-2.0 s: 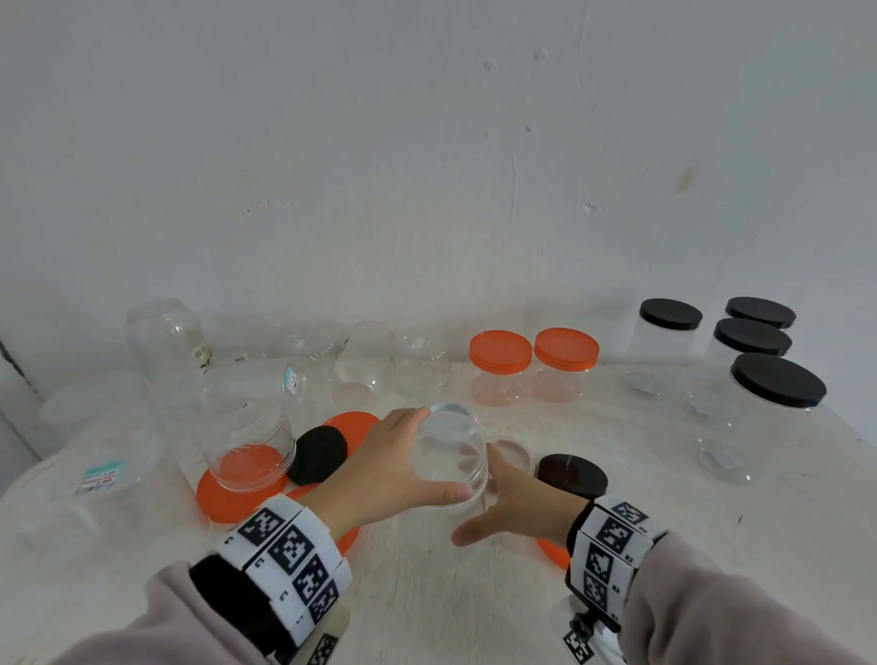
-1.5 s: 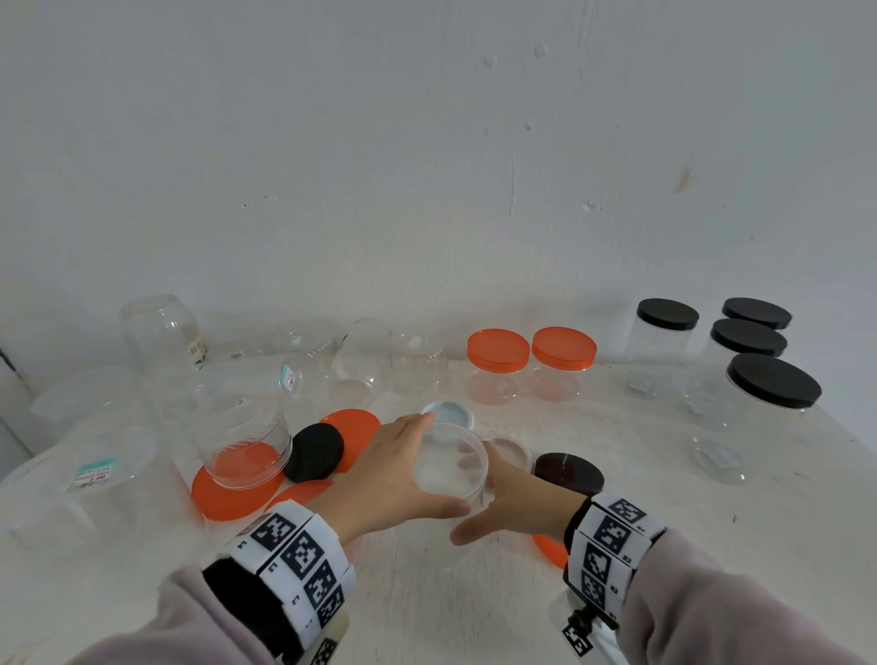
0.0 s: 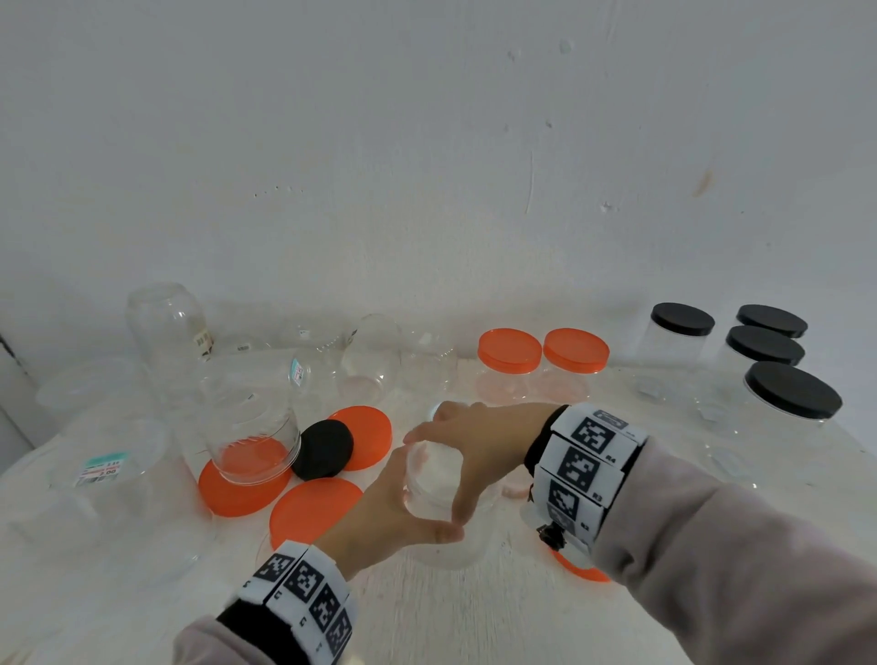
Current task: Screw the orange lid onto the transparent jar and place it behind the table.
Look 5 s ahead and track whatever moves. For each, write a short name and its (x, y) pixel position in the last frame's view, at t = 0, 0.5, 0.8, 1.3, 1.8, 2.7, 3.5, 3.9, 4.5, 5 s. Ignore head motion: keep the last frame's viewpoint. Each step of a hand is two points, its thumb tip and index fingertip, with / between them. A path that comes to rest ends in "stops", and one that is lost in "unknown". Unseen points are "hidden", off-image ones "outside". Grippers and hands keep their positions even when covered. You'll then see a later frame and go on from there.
clear plastic lid: (447, 474) (446, 477) (447, 480) (447, 478) (424, 432) (412, 409) (442, 324) (434, 331) stops
transparent jar for the clear lid: (448, 511) (447, 513) (448, 515) (448, 514) (425, 464) (409, 428) (442, 352) (434, 358) stops
wide transparent jar: (428, 362) (428, 362) (428, 362) (428, 362) (428, 362) (428, 362) (565, 370) (552, 409) (520, 448) (500, 466)
left hand: (465, 532)/(439, 432) (468, 533)/(433, 436) (471, 537)/(439, 436) (473, 537)/(437, 435) (438, 493)/(411, 409) (432, 467)/(415, 380) (459, 359)/(418, 323) (444, 369)/(402, 345) (390, 442)/(358, 402) (406, 458)/(370, 404)
right hand: (452, 526)/(402, 434) (431, 517)/(405, 433) (422, 511)/(408, 429) (419, 509)/(412, 428) (434, 396)/(439, 361) (419, 358)/(451, 306) (582, 370)/(584, 339) (564, 421)/(567, 377) (545, 434)/(535, 439) (530, 466)/(521, 470)

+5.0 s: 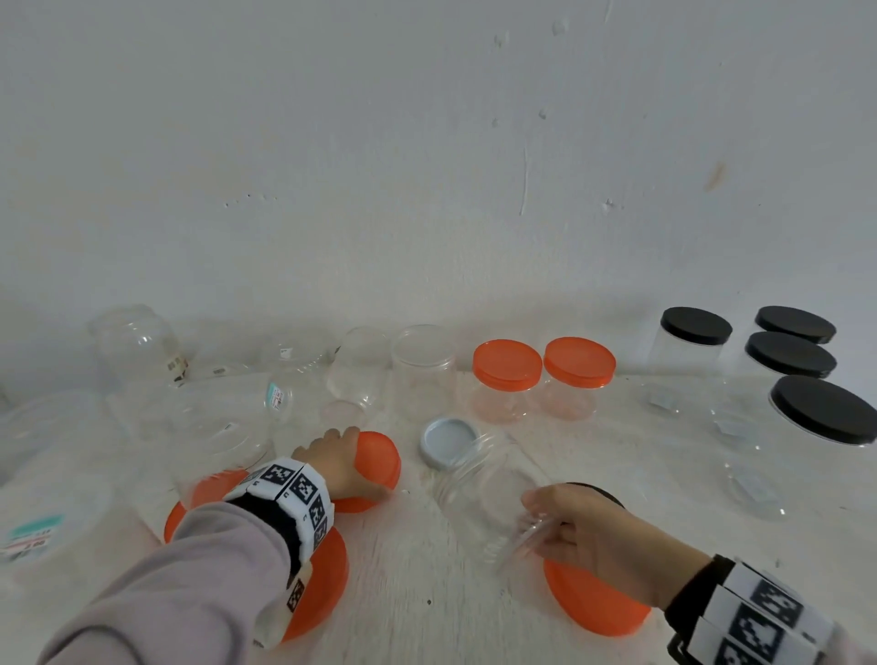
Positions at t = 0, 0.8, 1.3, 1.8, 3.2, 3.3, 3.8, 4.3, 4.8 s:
wide transparent jar: (496, 503) (446, 528) (453, 560) (454, 567) (443, 573) stops
orange lid: (366, 469) (410, 464) (451, 506) (452, 510) (445, 521) stops
left hand: (394, 492)/(356, 429) (434, 502)/(411, 421) (476, 570)/(448, 456) (481, 583)/(444, 447) (447, 597)/(416, 492) stops
right hand: (528, 516)/(519, 511) (449, 596)/(466, 481) (460, 606)/(466, 496) (460, 606)/(473, 484) (430, 594)/(388, 480) (418, 588)/(393, 482) (427, 591)/(388, 487) (384, 568)/(414, 470) (391, 563)/(417, 468)

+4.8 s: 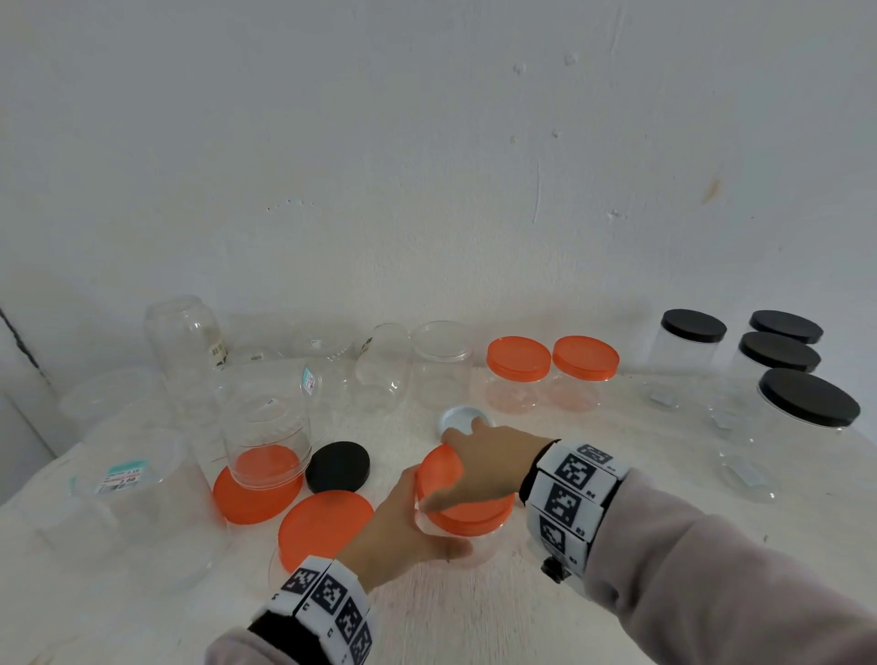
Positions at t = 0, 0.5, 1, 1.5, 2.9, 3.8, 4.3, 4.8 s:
right hand: (419, 514)/(439, 442) (421, 515)/(442, 446) (426, 511)/(436, 447) (433, 521)/(421, 452) (426, 509)/(442, 450) (450, 538)/(406, 466) (449, 542)/(414, 454) (449, 547)/(412, 460)

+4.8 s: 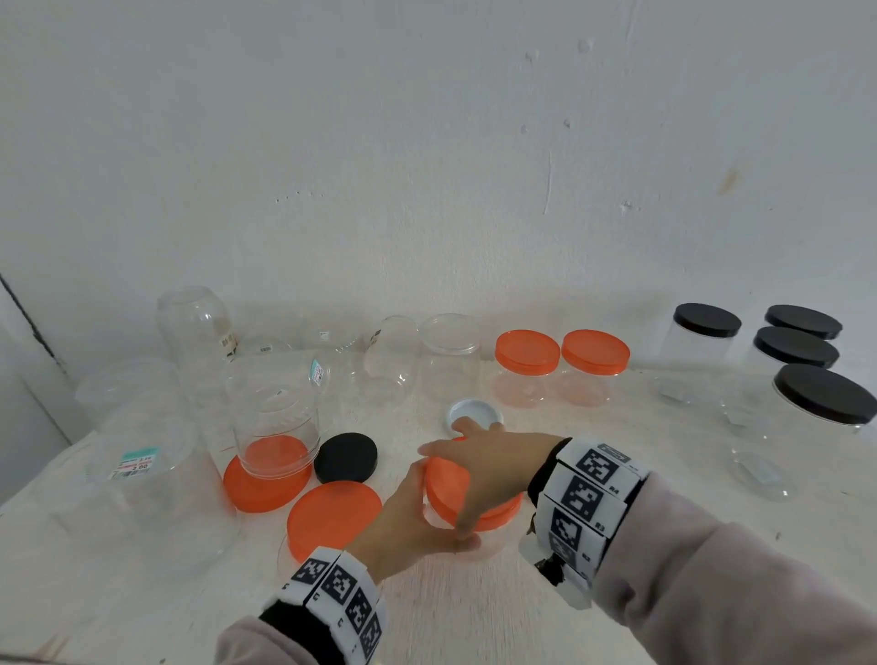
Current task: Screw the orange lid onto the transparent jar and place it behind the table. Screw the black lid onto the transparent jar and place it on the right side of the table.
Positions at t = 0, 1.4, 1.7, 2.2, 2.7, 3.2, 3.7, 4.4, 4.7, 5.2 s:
wide transparent jar: (471, 535) (474, 536) (477, 535) (492, 486) (583, 421) (583, 421) (590, 426) (593, 425) (593, 425) hidden
orange lid: (473, 488) (478, 487) (483, 484) (504, 469) (594, 396) (596, 395) (602, 396) (608, 391) stops
tall transparent jar: (169, 494) (169, 494) (169, 494) (173, 489) (177, 485) (163, 437) (357, 428) (458, 450) (484, 473) (482, 487)
glossy black lid: hidden (608, 483) (608, 483) (608, 483) (608, 483) (608, 483) (608, 483) (606, 489) (593, 448) (544, 427)
left hand: (479, 539)/(444, 453) (481, 541)/(448, 455) (465, 531)/(445, 461) (260, 420)/(246, 374) (215, 465)/(189, 414) (176, 406)/(133, 361) (342, 413)/(304, 398) (453, 481)/(428, 476) (493, 521)/(467, 490) (495, 560)/(462, 481)
right hand: (457, 538)/(420, 452) (435, 511)/(443, 437) (433, 507)/(446, 435) (470, 500)/(469, 412) (565, 429)/(587, 345) (565, 417)/(593, 363) (581, 424)/(639, 395) (565, 497)/(585, 447) (552, 465)/(552, 414) (501, 452)/(491, 377)

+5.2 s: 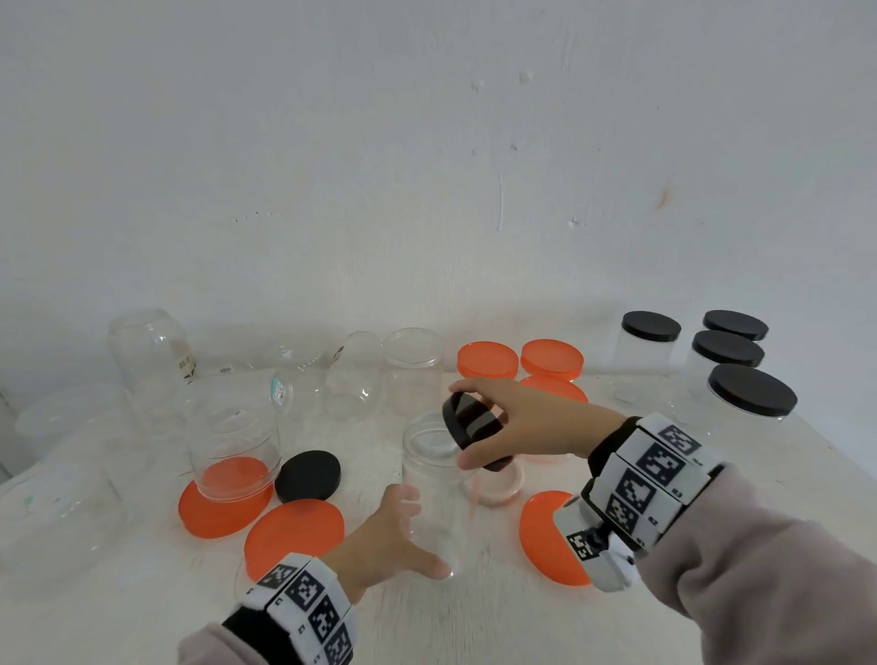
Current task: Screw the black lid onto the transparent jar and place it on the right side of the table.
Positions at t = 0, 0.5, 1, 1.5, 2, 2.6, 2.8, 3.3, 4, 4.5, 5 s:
tall transparent jar: (440, 496) (434, 504) (431, 507) stops
glossy black lid: (477, 431) (434, 448) (422, 454) (419, 456) stops
left hand: (454, 567)/(423, 492) (462, 520)/(433, 439) (461, 519)/(428, 439) (459, 522)/(434, 436) (460, 517)/(429, 438) (460, 520)/(429, 441) (459, 520)/(429, 438) (460, 520)/(428, 441) stops
right hand: (453, 459)/(445, 388) (432, 492)/(398, 408) (438, 493)/(388, 425) (451, 494)/(384, 441) (423, 501)/(391, 435) (440, 497)/(390, 431) (415, 499)/(410, 437) (442, 497)/(390, 434) (433, 500)/(392, 432) (449, 497)/(390, 436) (438, 501)/(392, 432)

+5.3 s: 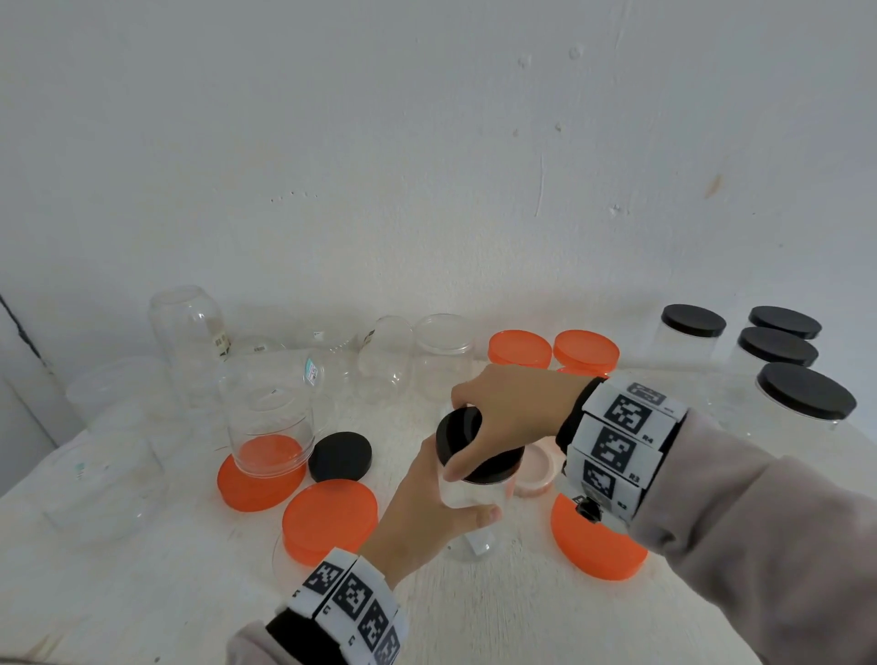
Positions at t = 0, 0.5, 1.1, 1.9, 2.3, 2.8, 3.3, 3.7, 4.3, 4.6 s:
tall transparent jar: (474, 498) (474, 498) (474, 498) (473, 500) (474, 499) (471, 500) (471, 498) (478, 500) (594, 446) (693, 417)
glossy black lid: (480, 444) (480, 444) (479, 444) (477, 447) (478, 447) (474, 446) (474, 441) (486, 441) (638, 398) (709, 372)
left hand: (501, 507)/(464, 429) (500, 506)/(466, 432) (500, 507)/(466, 433) (502, 507)/(465, 432) (502, 506)/(465, 431) (504, 508)/(468, 434) (497, 509)/(470, 426) (399, 519)/(379, 452) (368, 522)/(348, 469) (368, 521)/(349, 465)
right hand: (440, 477)/(461, 423) (446, 477)/(460, 422) (444, 477)/(468, 425) (479, 488)/(429, 421) (468, 489)/(434, 417) (459, 481)/(445, 420) (441, 466)/(448, 399) (454, 468)/(464, 401) (604, 418)/(619, 358) (673, 386)/(714, 345)

